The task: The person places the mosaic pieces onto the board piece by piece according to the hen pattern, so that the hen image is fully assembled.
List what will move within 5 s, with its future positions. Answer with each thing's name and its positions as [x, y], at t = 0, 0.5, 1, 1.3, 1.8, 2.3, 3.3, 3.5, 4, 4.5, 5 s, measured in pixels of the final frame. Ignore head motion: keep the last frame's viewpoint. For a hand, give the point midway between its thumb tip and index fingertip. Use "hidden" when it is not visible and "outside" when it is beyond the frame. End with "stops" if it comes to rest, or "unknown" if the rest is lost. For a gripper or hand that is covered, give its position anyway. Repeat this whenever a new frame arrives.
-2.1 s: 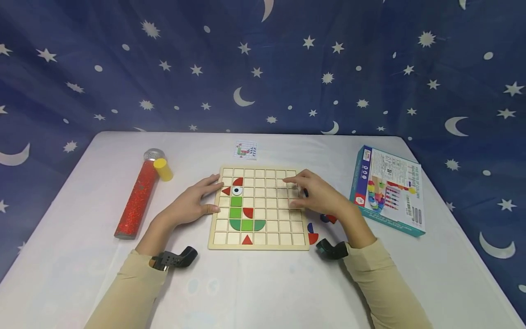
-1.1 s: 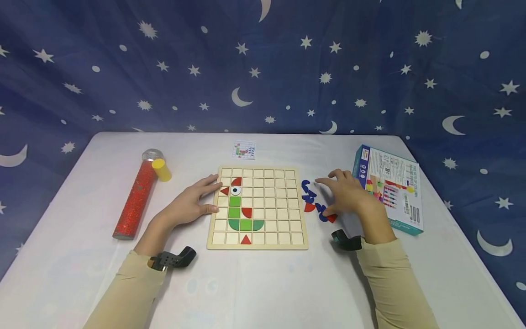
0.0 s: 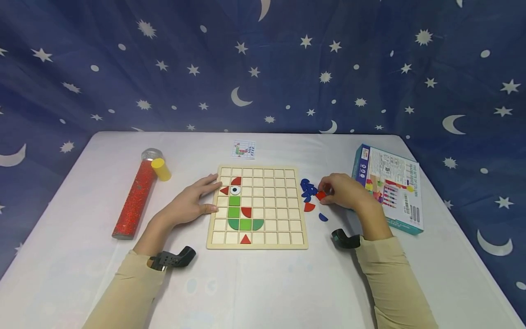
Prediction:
red square tile: [321, 196] [322, 194] [313, 193] [285, 196] [260, 209] [258, 213] stops
right hand: [318, 198] [318, 198] [312, 191] [286, 196] [262, 207] [258, 210] [258, 212] [256, 210] [248, 220] [296, 203] [307, 208]

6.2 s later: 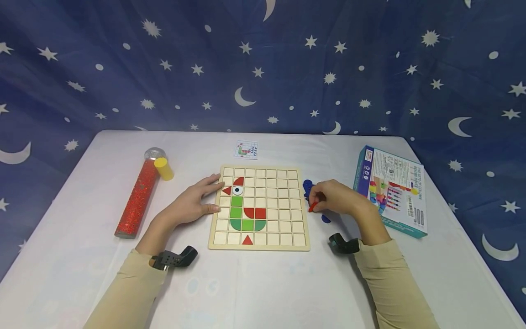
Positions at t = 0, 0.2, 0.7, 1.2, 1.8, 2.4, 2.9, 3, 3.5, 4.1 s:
red quarter-circle tile: [313, 206] [310, 203] [287, 207] [275, 212] stops
right hand: [311, 208] [308, 205] [284, 206] [275, 212] [271, 213] [270, 213] [275, 205] [285, 198] [315, 191] [316, 192]

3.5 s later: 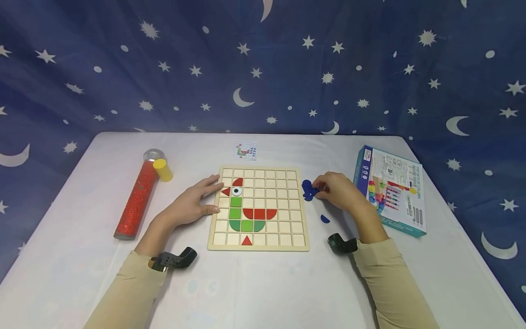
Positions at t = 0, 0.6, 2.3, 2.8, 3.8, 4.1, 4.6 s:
blue semicircle tile: [316, 190] [317, 191] [275, 202] [272, 205] stops
right hand: [314, 191] [315, 192] [276, 201] [273, 202] [274, 201] [293, 189] [304, 185]

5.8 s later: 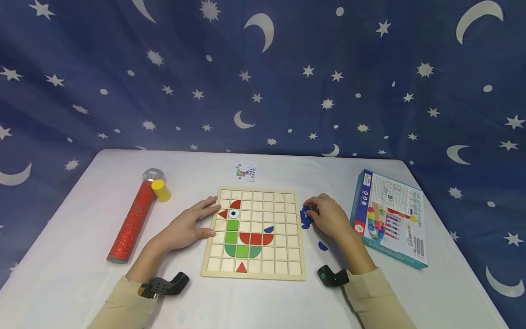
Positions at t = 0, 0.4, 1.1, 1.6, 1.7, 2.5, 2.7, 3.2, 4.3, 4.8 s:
blue semicircle tile: [307, 209] [305, 211] [307, 203] [297, 207] [293, 210] [279, 218] stops
right hand: [305, 208] [305, 210] [306, 203] [293, 209] [290, 212] [281, 217] [280, 217] [277, 218] [283, 212] [308, 212]

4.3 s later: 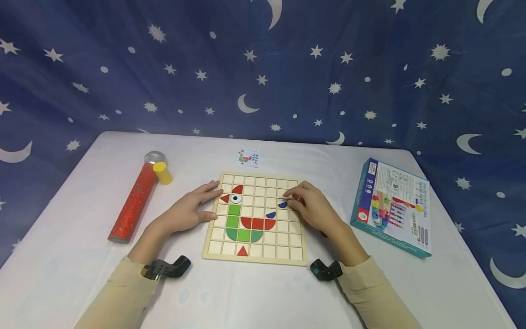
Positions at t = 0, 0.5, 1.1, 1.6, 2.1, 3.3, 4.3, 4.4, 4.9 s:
blue semicircle tile: hidden [313, 200] [313, 200] [313, 200] [299, 205] [290, 210] [293, 205] stops
right hand: [286, 200] [311, 200] [312, 202] [313, 201] [298, 205] [289, 210] [292, 206] stops

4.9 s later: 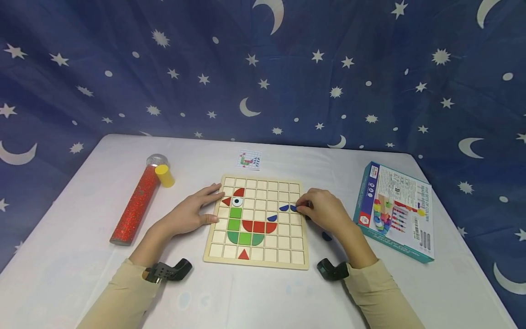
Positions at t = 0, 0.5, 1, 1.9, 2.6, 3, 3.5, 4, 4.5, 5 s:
blue semicircle tile: hidden [312, 211] [313, 210] [315, 210] [308, 208] [298, 212] [292, 213] [286, 219] stops
right hand: [297, 207] [310, 205] [313, 211] [313, 212] [306, 207] [297, 210] [292, 214] [286, 216] stops

